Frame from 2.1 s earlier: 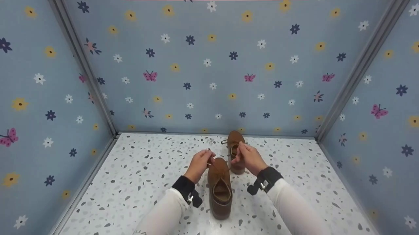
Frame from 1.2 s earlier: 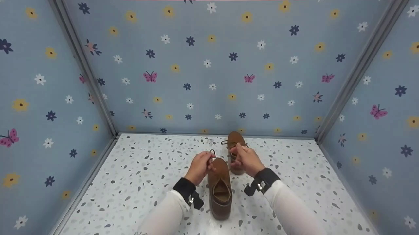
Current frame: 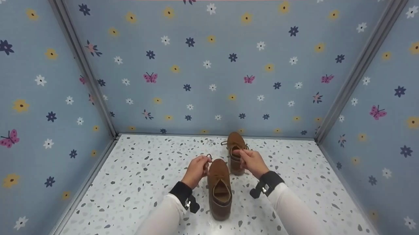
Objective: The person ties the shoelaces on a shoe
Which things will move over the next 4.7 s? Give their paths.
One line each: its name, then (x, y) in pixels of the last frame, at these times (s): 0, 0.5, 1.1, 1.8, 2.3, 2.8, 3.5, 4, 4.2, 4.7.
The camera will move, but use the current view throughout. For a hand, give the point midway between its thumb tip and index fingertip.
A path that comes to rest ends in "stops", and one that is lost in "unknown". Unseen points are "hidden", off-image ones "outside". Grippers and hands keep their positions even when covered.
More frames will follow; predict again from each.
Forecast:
left hand: (206, 157) (205, 159) (203, 160) (201, 162) (199, 164) (200, 162) (201, 155) (211, 154) (215, 155) (214, 162)
right hand: (232, 148) (235, 147) (238, 151) (243, 154) stops

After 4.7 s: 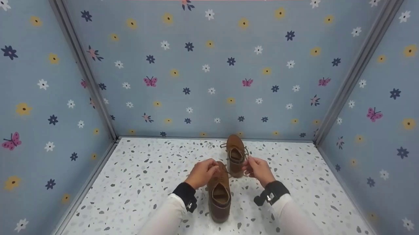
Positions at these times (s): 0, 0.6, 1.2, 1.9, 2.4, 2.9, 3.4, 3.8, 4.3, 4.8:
brown shoelace: (219, 180) (218, 180) (218, 179) (218, 178) (217, 171) (208, 169) (214, 177) (212, 176) stops
left hand: (213, 164) (202, 161) (205, 171) (208, 176) (206, 176) (204, 177) stops
right hand: (241, 158) (239, 157) (234, 152) (226, 150) (218, 146) (203, 148) (216, 157) (213, 173) (209, 182) (211, 182)

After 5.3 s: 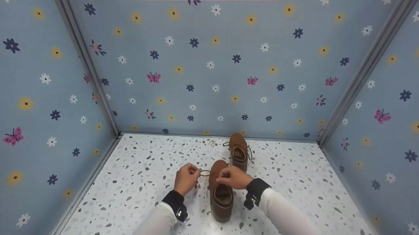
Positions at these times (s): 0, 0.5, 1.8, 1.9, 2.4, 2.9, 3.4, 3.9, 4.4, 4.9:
brown shoelace: (210, 174) (210, 174) (210, 173) (210, 173) (216, 177) (219, 179) stops
left hand: (195, 167) (195, 170) (197, 168) (198, 169) (205, 177) (211, 183) (215, 181) (216, 176) (218, 179) (212, 179)
right hand: (214, 179) (215, 177) (218, 172) (219, 171) (221, 168) stops

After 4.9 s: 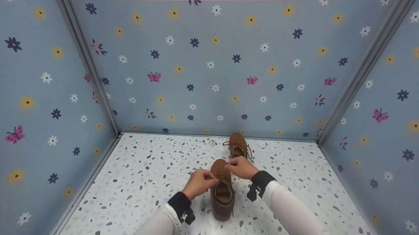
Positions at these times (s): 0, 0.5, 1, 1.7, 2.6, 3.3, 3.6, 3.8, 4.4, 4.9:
left hand: (212, 178) (211, 167) (214, 170) stops
right hand: (224, 166) (225, 165) (224, 164) (222, 163) (224, 163) (223, 172) (221, 179) (221, 182) (222, 181) (223, 177)

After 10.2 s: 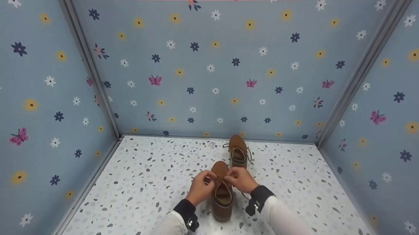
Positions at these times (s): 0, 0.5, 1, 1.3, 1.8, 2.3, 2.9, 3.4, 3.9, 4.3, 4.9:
left hand: (210, 177) (209, 168) (216, 170) (217, 171) (216, 173) (214, 174) (213, 173) (212, 173) (211, 173) (210, 172) (209, 169)
right hand: (222, 175) (221, 175) (221, 175) (221, 175) (221, 175) (224, 177) (223, 181) (217, 183) (222, 177) (225, 174) (227, 172)

